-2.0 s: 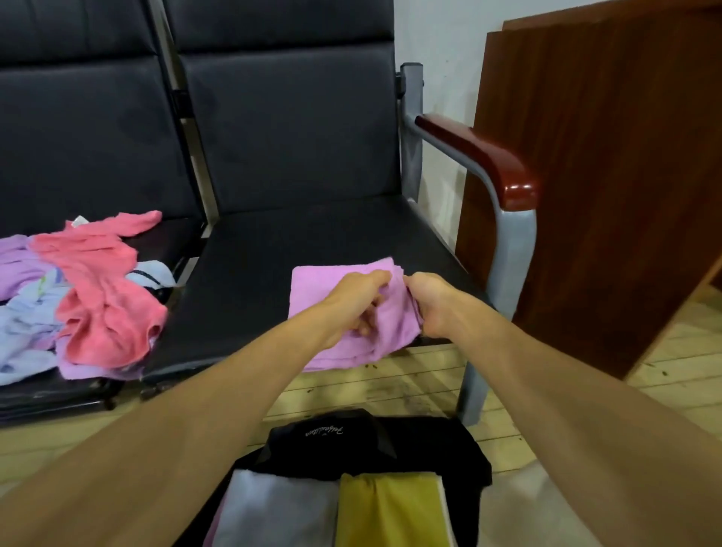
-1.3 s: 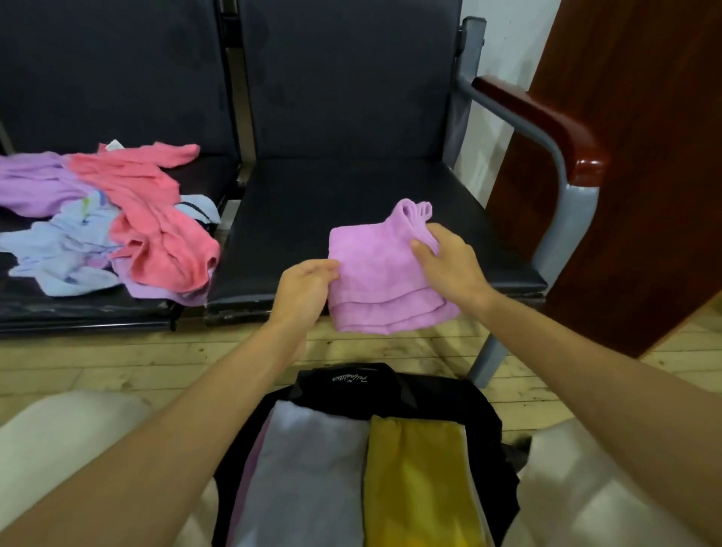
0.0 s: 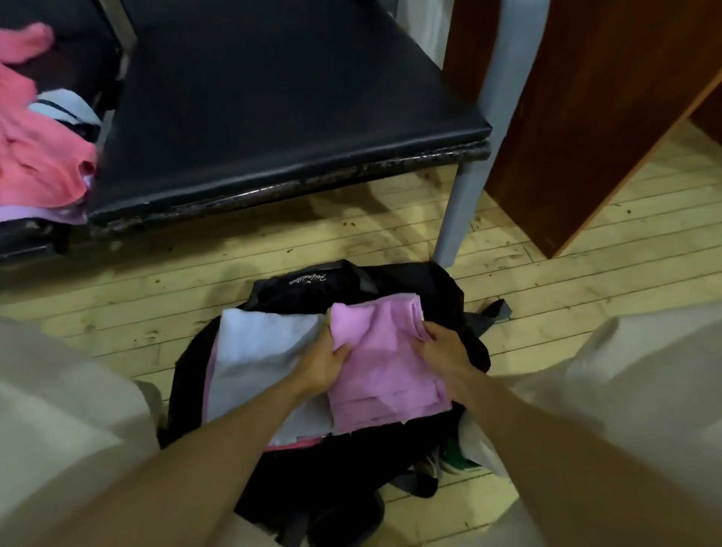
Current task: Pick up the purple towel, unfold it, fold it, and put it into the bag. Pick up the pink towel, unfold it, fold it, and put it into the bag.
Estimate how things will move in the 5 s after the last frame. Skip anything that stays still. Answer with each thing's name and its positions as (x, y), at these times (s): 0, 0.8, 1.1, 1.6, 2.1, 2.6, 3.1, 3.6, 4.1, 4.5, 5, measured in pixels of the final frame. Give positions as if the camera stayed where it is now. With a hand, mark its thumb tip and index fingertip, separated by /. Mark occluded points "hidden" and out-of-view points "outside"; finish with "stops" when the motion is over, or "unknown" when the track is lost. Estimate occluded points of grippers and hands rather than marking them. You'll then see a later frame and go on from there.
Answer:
purple towel: (384, 362) (385, 365) (383, 336) stops
pink towel: (34, 141) (34, 141) (34, 141) (34, 141) outside (76, 111) (194, 140) (215, 174) (229, 179) (234, 175) (260, 207)
left hand: (349, 342)/(334, 309) (294, 318)/(297, 308) (144, 244)/(160, 224) outside outside outside (157, 99)/(136, 105) (200, 87)/(216, 64) (203, 163)/(222, 170) (216, 163)/(234, 162) (191, 155)/(225, 157)
right hand: (418, 345)/(405, 343) (381, 317)/(386, 294) (200, 232)/(193, 229) (16, 170)/(4, 163) outside outside/(44, 14) (202, 88)/(218, 110) (270, 92)/(246, 104) (208, 163)/(212, 136) (267, 153)/(241, 145) (240, 151)/(245, 141)

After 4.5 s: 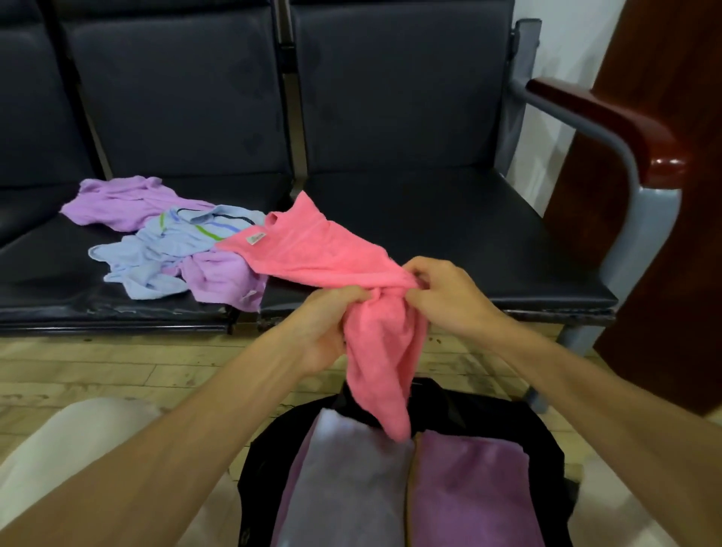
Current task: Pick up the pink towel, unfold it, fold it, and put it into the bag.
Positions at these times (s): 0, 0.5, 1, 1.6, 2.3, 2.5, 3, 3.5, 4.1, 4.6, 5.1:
pink towel: (361, 291) (376, 321) (389, 308) (382, 321) (386, 307) (388, 314) (379, 236) (387, 207) (374, 197) (382, 215) (402, 209)
left hand: (374, 297)/(384, 295) (356, 286)/(376, 289) (330, 247)/(317, 250) (307, 313)/(303, 303) (291, 249)/(305, 255) (285, 239)/(297, 248) (203, 65)/(214, 42) outside outside outside (198, 50)/(220, 56)
right hand: (413, 293)/(393, 283) (398, 293)/(400, 283) (466, 230)/(453, 239) (481, 255)/(467, 258) (495, 211)/(477, 221) (501, 199)/(462, 223) (515, 29)/(514, 38) outside outside outside (612, 10)/(613, 4)

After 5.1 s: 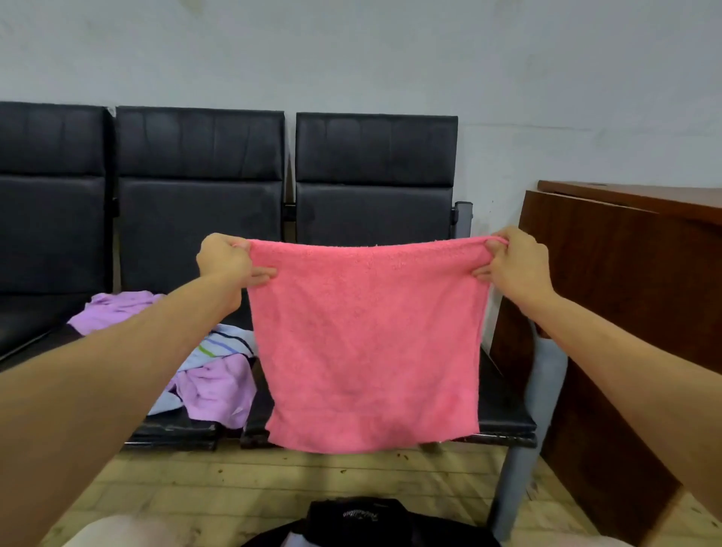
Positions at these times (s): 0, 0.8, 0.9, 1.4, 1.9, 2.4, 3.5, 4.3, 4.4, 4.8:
pink towel: (370, 342) (367, 398) (369, 395) (368, 387) (370, 392) (370, 393) (380, 396) (415, 399) (409, 399) (400, 402)
left hand: (241, 248)/(255, 255) (305, 404)/(311, 381) (307, 400)/(317, 377) (292, 371)/(306, 363) (275, 383)/(293, 386) (284, 390)/(288, 394) (319, 353)/(326, 357) (409, 381)/(419, 370) (385, 384)/(397, 375) (363, 405)/(371, 396)
right hand: (485, 250)/(486, 245) (433, 396)/(423, 384) (435, 389)/(424, 377) (450, 366)/(439, 360) (474, 380)/(459, 379) (456, 393)/(457, 401) (437, 380)/(442, 382) (446, 357)/(427, 380) (433, 367)/(429, 381) (420, 372)/(422, 372)

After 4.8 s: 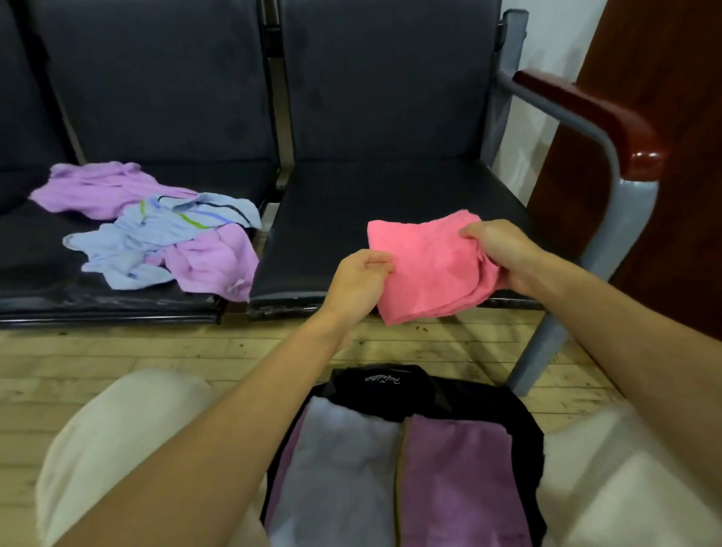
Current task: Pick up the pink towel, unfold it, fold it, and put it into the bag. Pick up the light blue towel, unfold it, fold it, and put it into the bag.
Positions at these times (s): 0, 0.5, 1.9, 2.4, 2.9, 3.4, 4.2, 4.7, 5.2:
pink towel: (431, 267) (414, 274) (342, 469) (344, 479) (340, 438) stops
light blue striped towel: (147, 235) (147, 235) (147, 235) (147, 235) (147, 235) (147, 235) (148, 230) (188, 213) (244, 188)
left hand: (387, 269)/(397, 259) (358, 286)/(378, 303) (306, 451)/(299, 434) (312, 443)/(308, 438) (237, 295)/(249, 292) (129, 255)/(142, 258) (54, 264)/(59, 265) (80, 210)/(103, 213) (215, 189)/(254, 212)
right hand: (459, 229)/(459, 231) (438, 240)/(424, 223) (384, 491)/(382, 464) (410, 441)/(395, 436) (331, 286)/(318, 278) (214, 235)/(200, 230) (111, 255)/(119, 254) unknown

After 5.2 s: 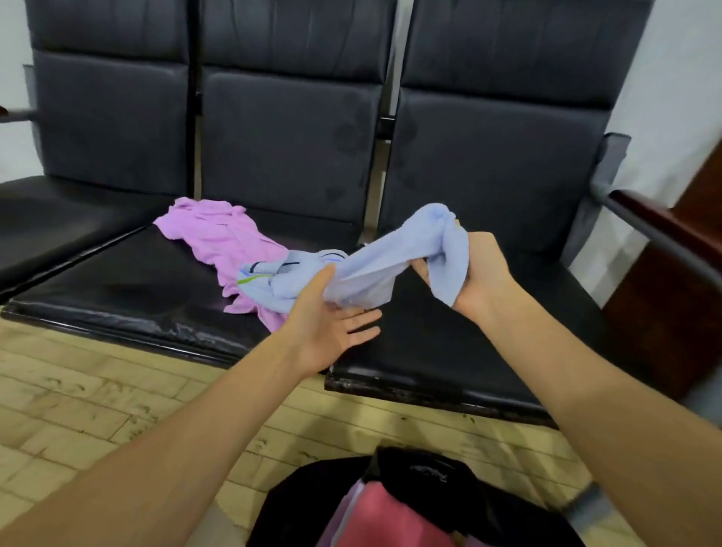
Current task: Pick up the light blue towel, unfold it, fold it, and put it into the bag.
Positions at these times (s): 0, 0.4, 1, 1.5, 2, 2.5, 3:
light blue striped towel: (361, 268) (391, 326) (405, 360) (427, 369) (418, 394) (409, 383) (451, 362)
left hand: (341, 269)/(362, 290) (397, 310)/(393, 297) (452, 355)/(457, 354) (427, 352)/(435, 351) (412, 341)/(410, 346) (403, 349)/(410, 349) (405, 329)/(414, 331)
right hand: (433, 233)/(425, 230) (457, 336)/(438, 356) (474, 346)/(461, 352) (478, 346)/(481, 375) (453, 396)/(466, 410) (447, 369)/(440, 384) (562, 312)/(556, 318)

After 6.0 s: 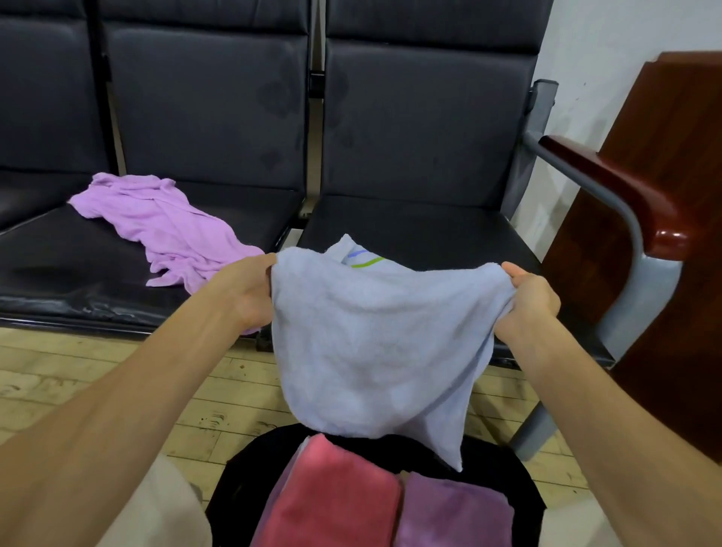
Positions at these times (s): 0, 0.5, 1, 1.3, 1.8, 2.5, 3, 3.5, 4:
light blue striped towel: (384, 344) (386, 348) (387, 338) (406, 334) (476, 296) (442, 304) (440, 304) (426, 238) (419, 242)
left hand: (298, 282)/(294, 272) (256, 267)/(257, 282) (291, 262)/(307, 269) (295, 177)/(319, 183) outside (208, 4)/(196, 32) (167, 9)/outside outside (259, 73)/(266, 73)
right hand: (503, 276)/(500, 264) (512, 270)/(493, 259) (493, 275)/(476, 261) (557, 198)/(540, 184) outside outside outside outside (629, 91)/(634, 94)

